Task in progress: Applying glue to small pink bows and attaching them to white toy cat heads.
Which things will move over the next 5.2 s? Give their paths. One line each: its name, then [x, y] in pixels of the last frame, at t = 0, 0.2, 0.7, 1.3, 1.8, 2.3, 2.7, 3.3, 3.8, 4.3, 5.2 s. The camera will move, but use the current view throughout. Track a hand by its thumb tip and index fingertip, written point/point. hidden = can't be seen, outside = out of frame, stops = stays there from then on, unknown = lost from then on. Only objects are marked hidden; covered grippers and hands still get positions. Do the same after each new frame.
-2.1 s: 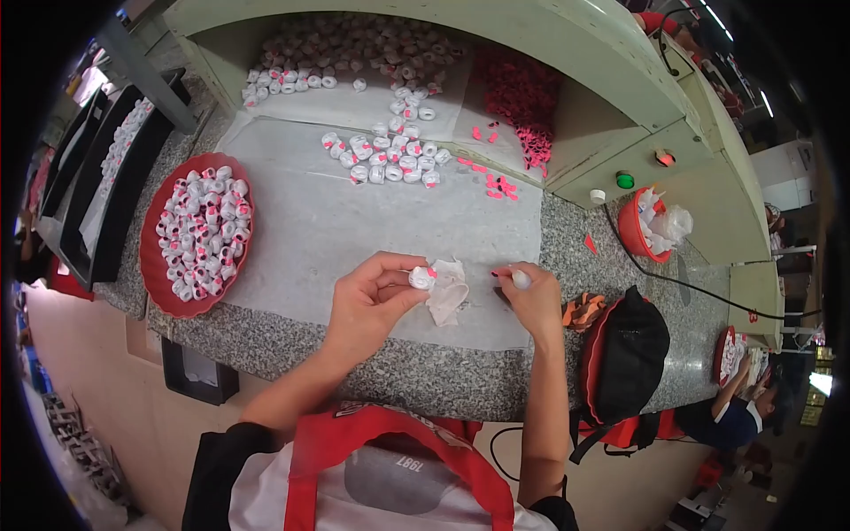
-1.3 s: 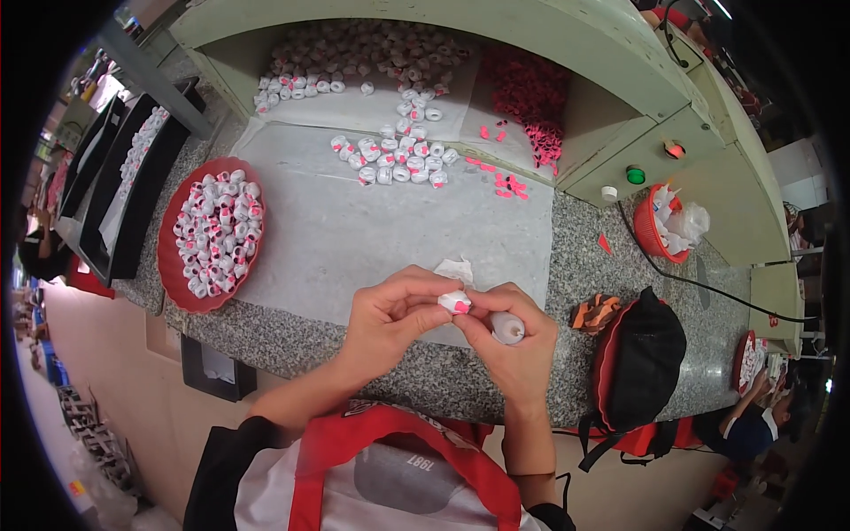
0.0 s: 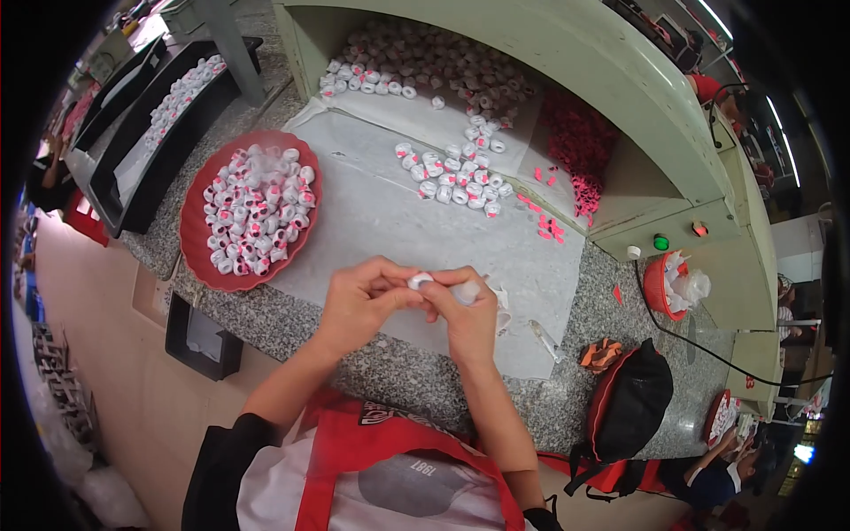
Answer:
translucent glue bottle: [466, 291] [434, 286] [518, 324] [566, 369] [557, 399] [551, 395] [553, 396] [564, 404] [562, 273] [561, 324] [545, 350]
white toy cat head: [420, 281] [270, 197] hidden hidden hidden hidden hidden hidden hidden hidden hidden
white toy cat head: hidden hidden hidden [481, 292] [501, 312] [491, 307] [494, 307] [506, 316] [469, 300] [497, 300] [505, 324]
small pink bow: hidden hidden hidden hidden hidden hidden hidden hidden hidden [538, 303] [511, 329]
left hand: [409, 290]/[412, 272] [275, 211]/[271, 195] [410, 162]/[414, 152] [481, 314]/[487, 276] [500, 328]/[505, 295] [487, 322]/[497, 290] [488, 326]/[493, 286] [501, 334]/[508, 296] [465, 319]/[475, 286] [489, 317]/[495, 285] [495, 330]/[512, 310]
right hand: [425, 286]/[431, 279] [401, 282]/[406, 272] [488, 323]/[504, 297] [561, 362]/[573, 340] [537, 380]/[562, 371] [533, 378]/[546, 366] [534, 380]/[550, 368] [547, 388]/[562, 378] [547, 269]/[553, 262] [532, 310]/[536, 299] [507, 337]/[521, 322]

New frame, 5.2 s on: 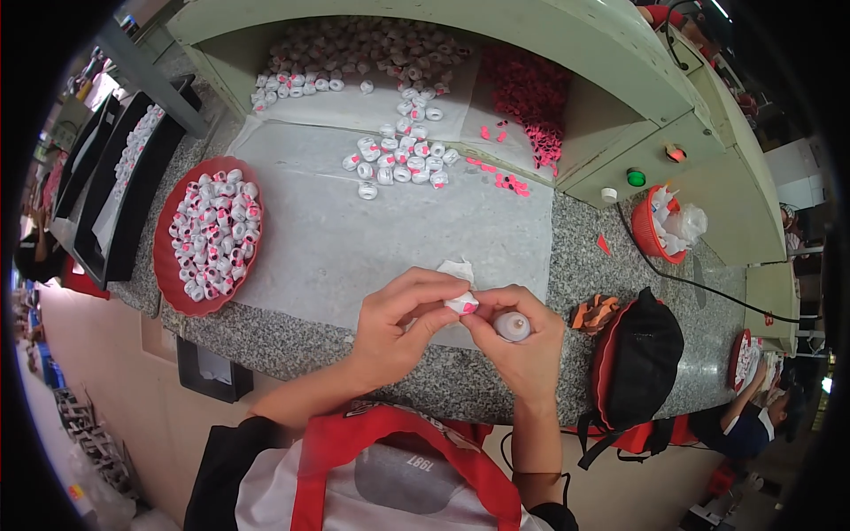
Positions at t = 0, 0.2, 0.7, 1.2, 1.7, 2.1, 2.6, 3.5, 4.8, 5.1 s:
translucent glue bottle: [513, 325] [514, 304] [510, 324] [449, 309] [440, 282] [509, 311] [521, 361] [519, 365] [514, 182] [507, 244]
white toy cat head: [461, 303] [465, 291] [452, 316] [397, 299] hidden hidden hidden hidden hidden hidden
white toy cat head: [368, 190] [368, 190] [368, 190] [368, 190] [368, 190] [384, 201] [439, 278] [437, 281] [418, 278] [432, 277]
left hand: [450, 311]/[463, 287] [457, 296]/[466, 275] [447, 330]/[449, 300] [388, 311]/[389, 286] [246, 226]/[239, 205] [384, 209]/[390, 193] [439, 297]/[437, 258] [435, 300]/[432, 260] [419, 299]/[419, 263] [429, 297]/[429, 261]
right hand: [468, 317]/[479, 298] [472, 302]/[484, 285] [461, 326]/[468, 309] [404, 308]/[407, 290] [397, 278]/[402, 263] [475, 305]/[496, 279] [496, 350]/[518, 330] [491, 344]/[508, 333] [506, 187]/[520, 181] [500, 240]/[510, 226]

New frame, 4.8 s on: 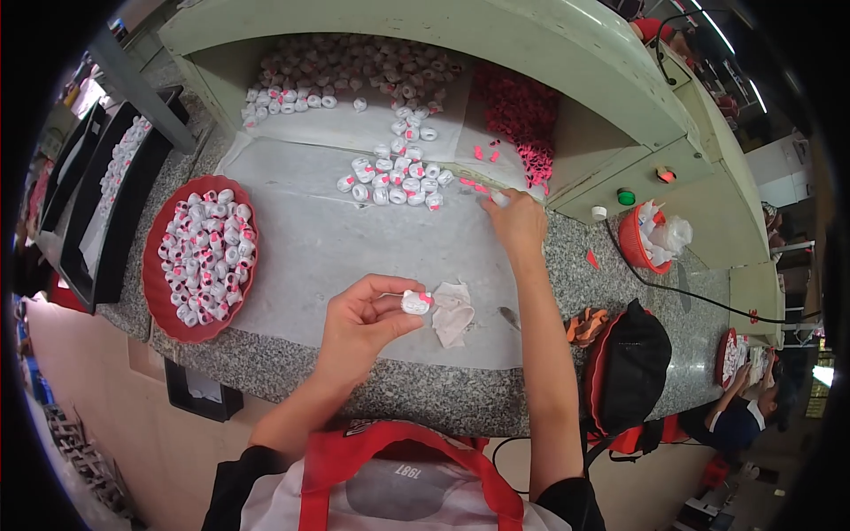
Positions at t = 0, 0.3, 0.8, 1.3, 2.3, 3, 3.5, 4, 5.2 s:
translucent glue bottle: [501, 199] [497, 261] [518, 328] [512, 334] [450, 298] [557, 367] [529, 387] [536, 391] [548, 391]
white toy cat head: [416, 303] [430, 301] [454, 309] [457, 318] hidden hidden hidden hidden hidden
white toy cat head: [345, 183] [345, 183] [345, 183] [345, 183] [345, 183] [474, 298] [453, 308] [463, 307] [466, 312]
left hand: [417, 323]/[416, 288] [427, 321]/[425, 285] [447, 324]/[450, 285] [448, 327]/[458, 300] [220, 253]/[213, 230] [465, 317]/[474, 276] [449, 324]/[450, 288] [452, 325]/[459, 293] [460, 334]/[459, 290]
right hand: [493, 204]/[506, 197] [489, 257]/[498, 244] [467, 325]/[475, 310] [463, 333]/[470, 302] [405, 297]/[419, 260] [539, 364]/[565, 331] [506, 376]/[527, 355] [507, 377]/[528, 359] [524, 383]/[535, 362]

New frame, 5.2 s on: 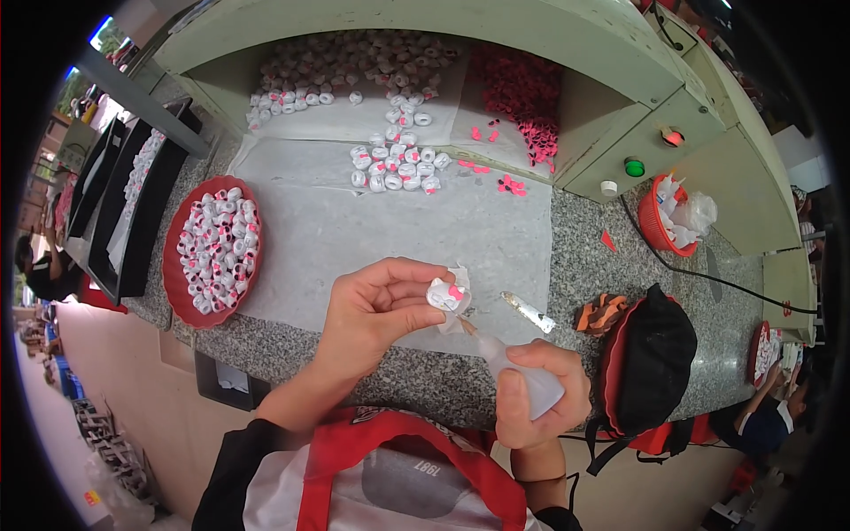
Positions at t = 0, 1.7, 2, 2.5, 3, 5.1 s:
translucent glue bottle: [531, 384] [492, 303] [500, 327] [494, 330] [415, 285] [517, 372]
white toy cat head: [446, 293] [420, 292] [438, 301] [436, 303] [342, 292] hidden
small pink bow: hidden [428, 301] [450, 307] [448, 303] hidden hidden
left hand: [440, 317]/[440, 271] [420, 307]/[426, 272] [431, 316]/[443, 286] [427, 307]/[433, 273] [350, 298]/[349, 274] [424, 295]/[420, 251]
right hand: [503, 373]/[518, 351] [443, 305]/[454, 294] [448, 318]/[459, 299] [442, 318]/[450, 297] [363, 289]/[367, 279] [485, 359]/[511, 338]

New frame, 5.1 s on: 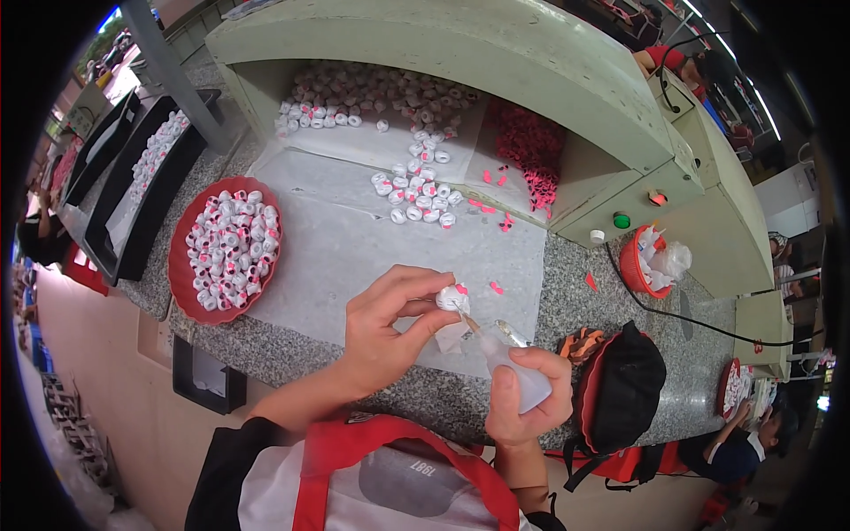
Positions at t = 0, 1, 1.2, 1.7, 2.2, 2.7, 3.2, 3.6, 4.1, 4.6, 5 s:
translucent glue bottle: [522, 380] [530, 391] [546, 393] [529, 299] [523, 292] [542, 317] [514, 340] [514, 340] [473, 345] [473, 309] [526, 342]
white toy cat head: [452, 299] [451, 307] [458, 307] [422, 285] [428, 290] [454, 302] [459, 318] [464, 326] [419, 331] [251, 212] hidden
small pink bow: [497, 288] [497, 288] [497, 288] [497, 288] [486, 290] [510, 299] [455, 327] [472, 331] hidden hidden hidden
left hand: [445, 314]/[448, 276] [441, 326]/[449, 284] [449, 327]/[457, 285] [419, 307]/[421, 269] [423, 307]/[425, 273] [450, 322]/[453, 285] [444, 336]/[455, 302] [454, 332]/[465, 309] [409, 339]/[419, 315] [267, 217]/[267, 197] [370, 193]/[378, 170]
right hand: [496, 369]/[518, 352] [502, 377]/[523, 363] [517, 379]/[539, 365] [521, 307]/[523, 294] [491, 292]/[497, 292] [506, 314]/[507, 301] [464, 333]/[478, 322] [467, 339]/[479, 321] [430, 341]/[431, 320] [438, 295]/[441, 273] [494, 328]/[506, 306]

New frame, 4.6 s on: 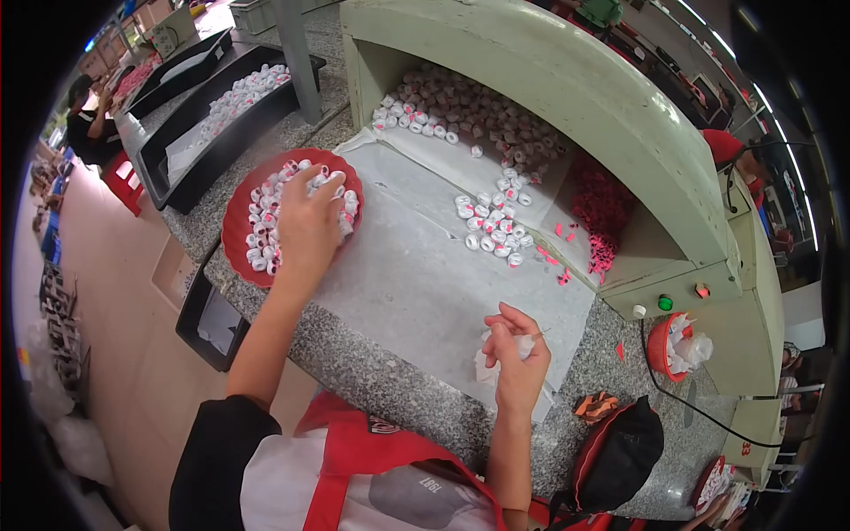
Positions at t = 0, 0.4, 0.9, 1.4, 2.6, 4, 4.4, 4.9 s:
translucent glue bottle: [522, 346] [557, 388] [561, 415] [547, 422] [566, 417] [537, 361] [493, 425] [598, 273]
white toy cat head: hidden hidden [499, 322] [504, 337] [514, 331] [483, 335] [487, 319] [491, 297]
crumpled white tissue: [486, 364] [486, 364] [486, 364] [486, 364] [486, 364] [506, 347] [448, 395] [539, 399]
left hand: [346, 200]/[353, 181] [444, 209]/[457, 189] [491, 335]/[509, 301] [492, 351]/[511, 314] [503, 346]/[521, 308] [473, 352]/[489, 315] [453, 373]/[471, 342] [475, 305]/[487, 275]
right hand: [495, 325]/[501, 306] [533, 368]/[547, 351] [548, 413]/[571, 389] [532, 408]/[551, 394] [551, 402]/[573, 392] [511, 350]/[518, 336] [474, 402]/[472, 380] [570, 270]/[581, 276]

